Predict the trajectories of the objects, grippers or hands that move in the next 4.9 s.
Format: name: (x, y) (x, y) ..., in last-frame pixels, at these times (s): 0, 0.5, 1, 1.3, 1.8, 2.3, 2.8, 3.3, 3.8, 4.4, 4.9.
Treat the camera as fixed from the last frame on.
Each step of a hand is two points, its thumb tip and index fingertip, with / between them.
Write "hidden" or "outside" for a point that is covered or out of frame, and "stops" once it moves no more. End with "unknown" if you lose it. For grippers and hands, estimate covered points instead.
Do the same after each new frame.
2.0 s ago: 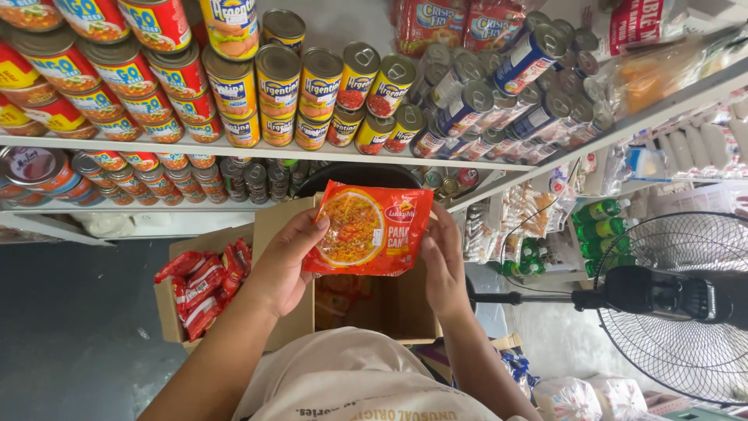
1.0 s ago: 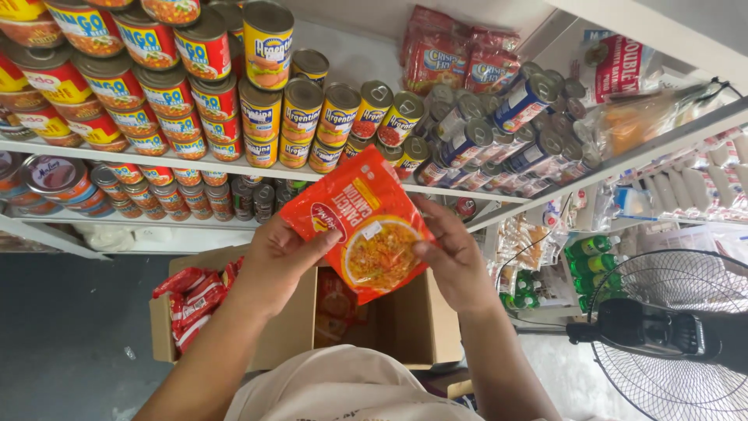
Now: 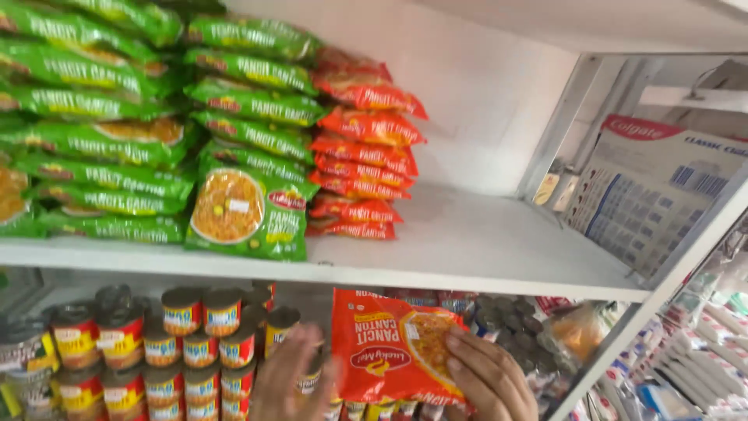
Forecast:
red-orange Pancit Canton noodle packet: (397, 349) (440, 131) (417, 66) (403, 81) (384, 94) (378, 91) (388, 91) hidden hidden hidden hidden
right hand: (443, 389)/(455, 358) (485, 165)/(484, 131) (434, 82)/(443, 60) (423, 91)/(426, 73) (406, 107)/(404, 91) (405, 99)/(389, 101) (405, 96)/(385, 92) (420, 123)/(400, 105) (433, 287)/(407, 259) outside outside

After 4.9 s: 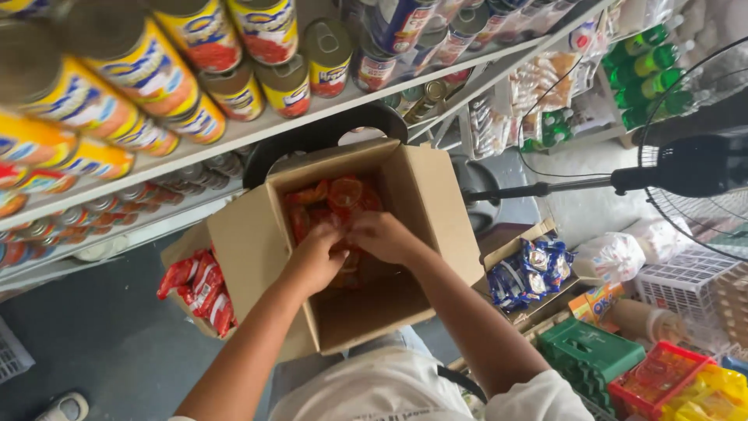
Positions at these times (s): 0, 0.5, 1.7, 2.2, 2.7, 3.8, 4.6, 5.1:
red-orange Pancit Canton noodle packet: hidden (327, 221) (366, 289) (355, 285) (334, 284) (354, 266) (288, 285) (278, 302)
left hand: (346, 251)/(347, 231) (340, 252)/(318, 240) (323, 271)/(337, 270) (286, 272)/(314, 269) (272, 268)/(290, 251) (284, 279)/(265, 250) (250, 333)/(261, 281) (149, 326)/(258, 276)
right hand: (351, 239)/(349, 235) (319, 222)/(306, 207) (403, 252)/(395, 248) (406, 223)/(416, 219) (367, 321)/(353, 285) (403, 232)/(387, 226) (423, 283)/(400, 249) (370, 305)/(345, 267)

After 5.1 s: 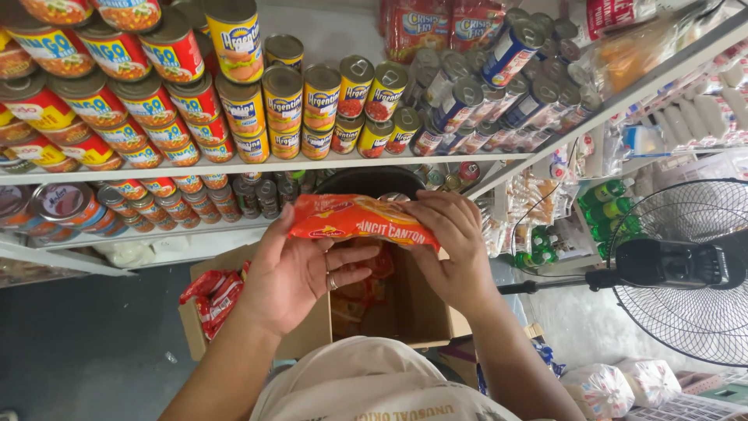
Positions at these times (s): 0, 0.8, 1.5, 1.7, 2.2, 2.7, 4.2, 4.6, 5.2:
red-orange Pancit Canton noodle packet: (360, 221) (357, 208) (394, 100) outside hidden hidden outside outside outside
left hand: (285, 208)/(348, 206) (320, 238)/(239, 164) (389, 145)/(423, 65) unknown
right hand: (412, 244)/(411, 203) (415, 223)/(418, 185) (513, 150)/(545, 89) outside unknown

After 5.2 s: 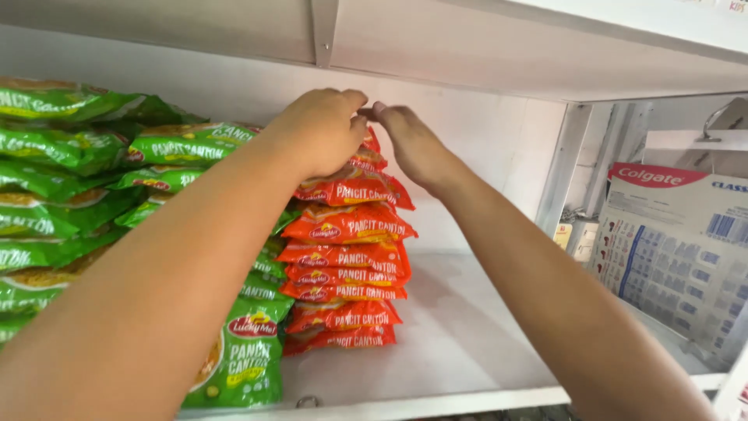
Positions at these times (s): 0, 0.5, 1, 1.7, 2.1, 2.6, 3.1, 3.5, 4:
left hand: (363, 117)/(361, 100) outside/(379, 323) outside outside outside outside outside outside outside
right hand: (382, 107)/(364, 116) (444, 373)/(392, 301) outside outside outside outside outside outside outside

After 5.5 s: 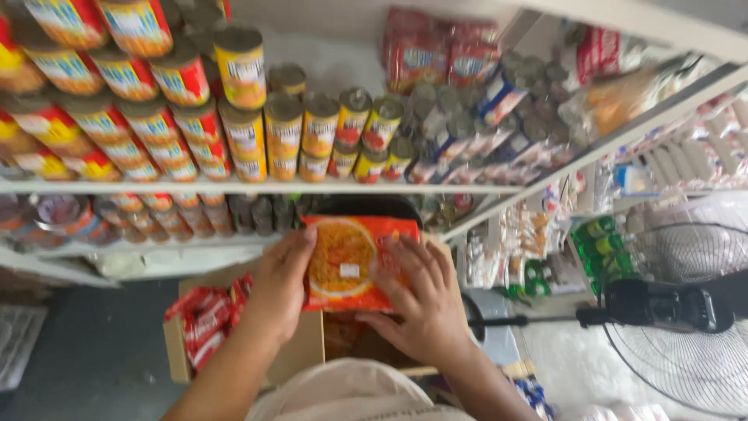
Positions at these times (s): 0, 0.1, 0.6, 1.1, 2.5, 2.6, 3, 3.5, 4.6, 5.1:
red-orange Pancit Canton noodle packet: (360, 262) (364, 259) (431, 166) hidden hidden hidden hidden hidden hidden hidden
left hand: (308, 235)/(331, 237) (313, 235)/(321, 225) (398, 220)/(412, 188) unknown
right hand: (367, 316)/(386, 258) (382, 300)/(384, 257) (474, 225)/(483, 159) unknown

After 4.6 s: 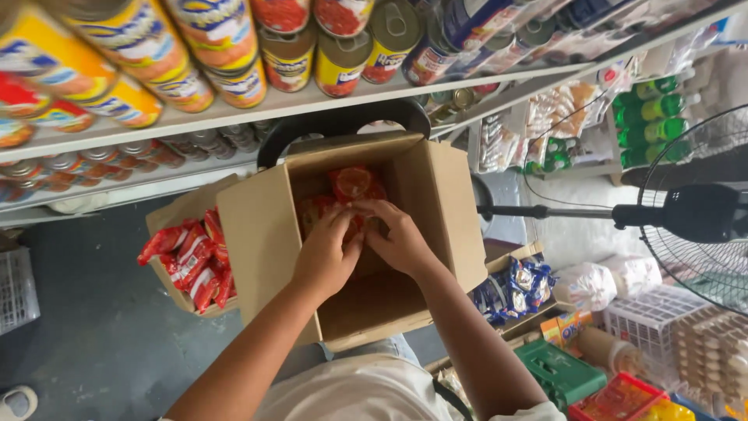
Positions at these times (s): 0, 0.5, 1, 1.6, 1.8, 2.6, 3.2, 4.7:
red-orange Pancit Canton noodle packet: (356, 185) (356, 185) (355, 189) (385, 245) (375, 249) (366, 264) (315, 249) hidden
left hand: (360, 236)/(352, 208) (355, 238)/(338, 225) (359, 232)/(341, 215) (343, 207)/(342, 207) (321, 211)/(323, 219) (288, 235)/(289, 241) (174, 225)/(173, 216) unknown
right hand: (370, 233)/(357, 202) (366, 219)/(363, 218) (354, 207)/(361, 182) (406, 239)/(398, 210) (425, 224)/(411, 210) (467, 196)/(439, 196) (399, 225)/(401, 165) unknown

